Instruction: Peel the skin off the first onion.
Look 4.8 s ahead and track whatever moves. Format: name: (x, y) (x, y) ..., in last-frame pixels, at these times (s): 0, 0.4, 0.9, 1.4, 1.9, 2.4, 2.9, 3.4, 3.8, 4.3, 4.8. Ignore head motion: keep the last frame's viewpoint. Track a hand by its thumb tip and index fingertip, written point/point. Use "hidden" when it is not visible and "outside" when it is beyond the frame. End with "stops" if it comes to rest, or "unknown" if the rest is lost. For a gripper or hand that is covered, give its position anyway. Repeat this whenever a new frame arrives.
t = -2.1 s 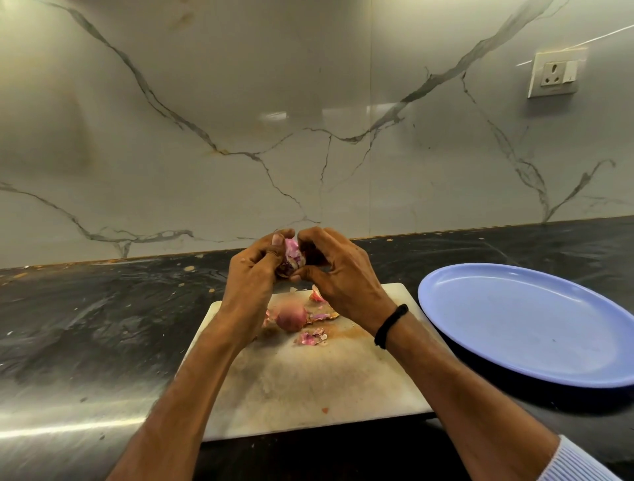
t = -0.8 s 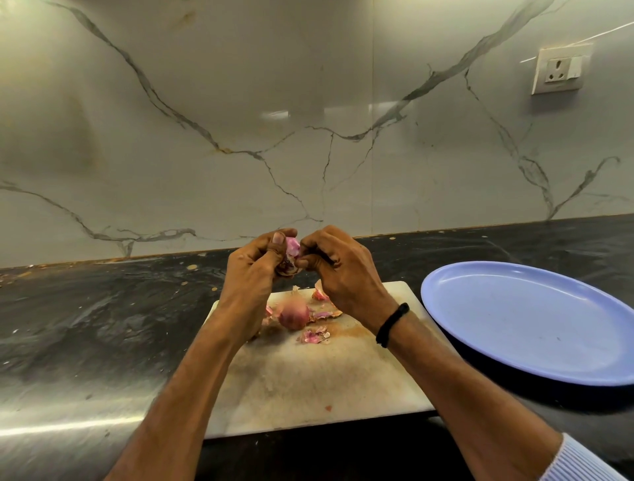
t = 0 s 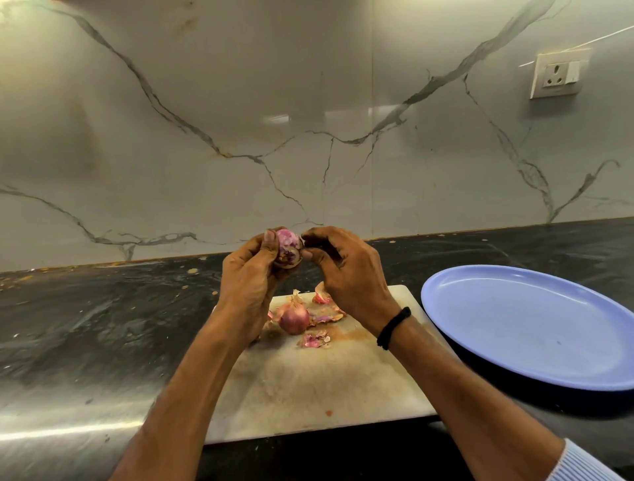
small red onion: (287, 248) (287, 258) (293, 259) (291, 254) (294, 256) (298, 262) (294, 259) (296, 259) (292, 254) (300, 264) (267, 251)
left hand: (271, 234)/(287, 233) (271, 232)/(293, 248) (285, 240)/(303, 241) (280, 238)/(296, 237) (281, 242)/(294, 234) (288, 246)/(301, 238) (284, 245)/(293, 233) (286, 246)/(297, 239) (279, 241)/(292, 232) (291, 249)/(302, 238) (254, 235)/(261, 231)
right hand: (308, 247)/(309, 232) (294, 268)/(300, 242) (297, 263)/(303, 242) (296, 262)/(307, 244) (295, 265)/(298, 239) (298, 268)/(300, 248) (294, 270)/(294, 237) (301, 271)/(304, 260) (307, 253)/(306, 232) (315, 252)/(309, 249) (318, 265)/(307, 261)

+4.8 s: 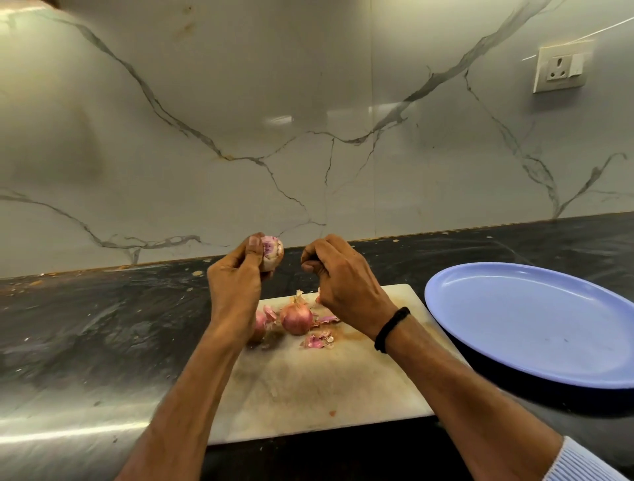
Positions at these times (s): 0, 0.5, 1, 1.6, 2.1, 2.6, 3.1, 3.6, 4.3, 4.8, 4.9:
small red onion: (269, 253) (293, 253) (297, 257) (293, 256) (292, 251) (295, 253) (294, 258) (292, 251) stops
left hand: (256, 238)/(263, 233) (281, 243)/(282, 232) (287, 246)/(289, 236) (284, 241)/(287, 237) (283, 240)/(287, 234) (287, 244)/(286, 237) (294, 249)/(290, 237) (281, 240)/(284, 242) (293, 248)/(288, 243) (291, 243)/(290, 242) (285, 241)/(289, 246)
right hand: (320, 266)/(309, 263) (305, 261)/(304, 232) (306, 259)/(311, 250) (309, 262)/(307, 261) (307, 259)/(306, 233) (307, 259)/(307, 248) (310, 268)/(305, 260) (318, 250)/(313, 236) (305, 261)/(305, 250) (316, 266)/(308, 262) (316, 263)/(310, 259)

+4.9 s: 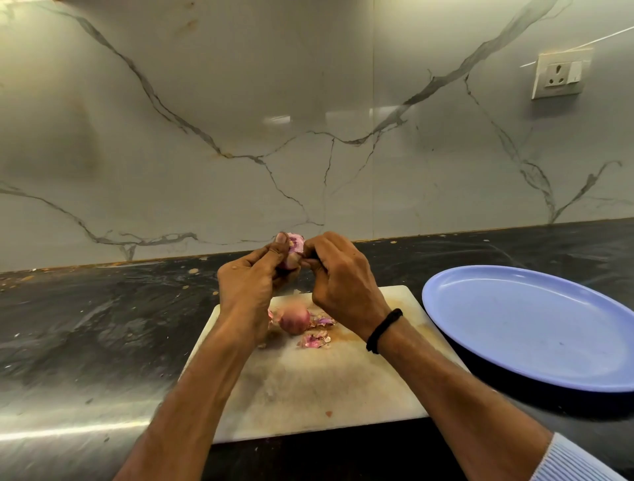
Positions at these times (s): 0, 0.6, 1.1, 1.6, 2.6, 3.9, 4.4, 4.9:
small red onion: (293, 251) (291, 248) (295, 252) (286, 245) (306, 250) (294, 243) (310, 250) (291, 246)
left hand: (284, 239)/(287, 243) (284, 241)/(289, 240) (288, 241)/(294, 241) (271, 236)/(283, 241) (299, 246)/(303, 238) (285, 241)/(292, 235) (300, 245)/(309, 243) (284, 240)/(292, 234)
right hand: (314, 262)/(308, 257) (310, 248)/(305, 242) (320, 252)/(309, 246) (328, 253)/(317, 244) (331, 243)/(323, 240) (311, 233)/(311, 230) (330, 235)/(328, 239) (334, 249)/(332, 231)

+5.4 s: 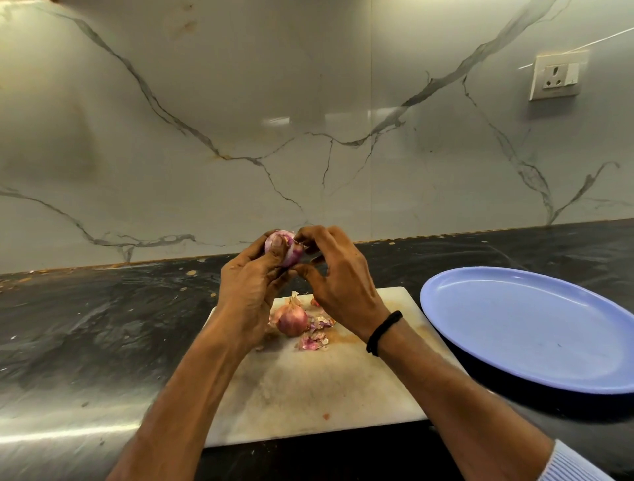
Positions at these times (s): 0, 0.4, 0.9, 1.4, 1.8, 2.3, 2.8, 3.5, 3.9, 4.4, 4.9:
small red onion: (284, 248) (284, 249) (287, 248) (284, 249) (284, 249) (279, 247) (254, 256) (279, 256) (283, 259) stops
left hand: (278, 239)/(284, 233) (280, 242)/(285, 232) (282, 243)/(286, 234) (278, 241)/(283, 234) (280, 240)/(286, 236) (268, 236)/(279, 242) (244, 243)/(272, 249) (270, 231)/(282, 244) (273, 233)/(290, 255) (271, 235)/(288, 257) (270, 233)/(289, 265)
right hand: (296, 261)/(298, 236) (296, 261)/(300, 238) (305, 257)/(304, 254) (310, 244)/(307, 233) (316, 251)/(305, 245) (316, 259)/(303, 252) (339, 241)/(336, 235) (289, 272)/(294, 241) (293, 266)/(294, 245) (299, 265)/(297, 259) (296, 263)/(287, 253)

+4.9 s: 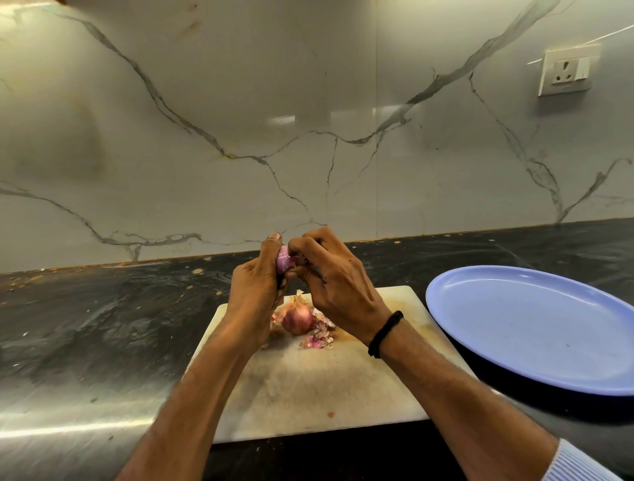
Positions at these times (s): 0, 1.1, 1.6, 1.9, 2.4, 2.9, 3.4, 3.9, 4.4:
small red onion: (287, 260) (286, 258) (277, 253) (280, 251) (293, 244) (306, 245) (308, 244) (308, 249) (306, 253)
left hand: (275, 232)/(294, 263) (271, 233)/(293, 266) (262, 236)/(286, 257) (267, 236)/(285, 249) (284, 243)/(288, 232) (305, 267)/(293, 229) (306, 254)/(294, 232) (307, 260)/(294, 240) (303, 263)/(292, 244)
right hand: (301, 262)/(292, 251) (309, 252)/(304, 246) (327, 248)/(321, 237) (316, 242)/(329, 247) (328, 233)/(319, 242) (321, 239)/(318, 229) (325, 236)/(318, 226) (319, 243)/(311, 229) (312, 249)/(309, 233)

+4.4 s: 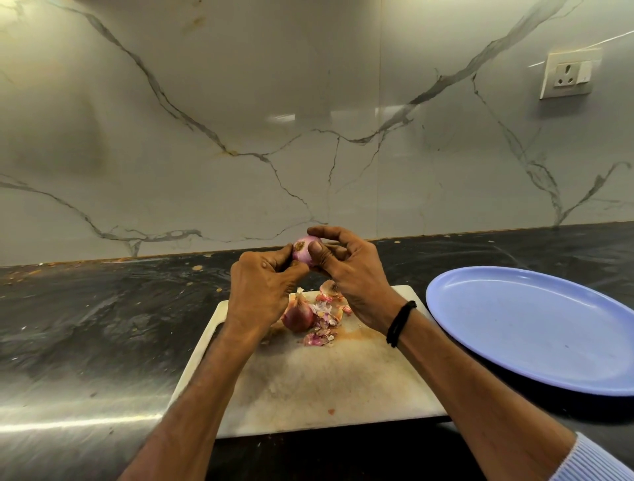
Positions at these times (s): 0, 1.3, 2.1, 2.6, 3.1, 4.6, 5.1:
small red onion: (308, 251) (311, 246) (315, 241) (319, 236) (324, 237) (303, 248) (307, 251)
left hand: (304, 261)/(294, 242) (303, 249)/(296, 237) (305, 250)/(297, 243) (284, 245)/(286, 245) (309, 244)/(297, 226) (286, 246)/(281, 228) (292, 245)/(291, 235)
right hand: (314, 247)/(311, 231) (321, 239)/(317, 224) (325, 234)/(324, 221) (338, 229)/(326, 225) (346, 229)/(327, 226) (309, 260)/(310, 231) (304, 264)/(312, 234)

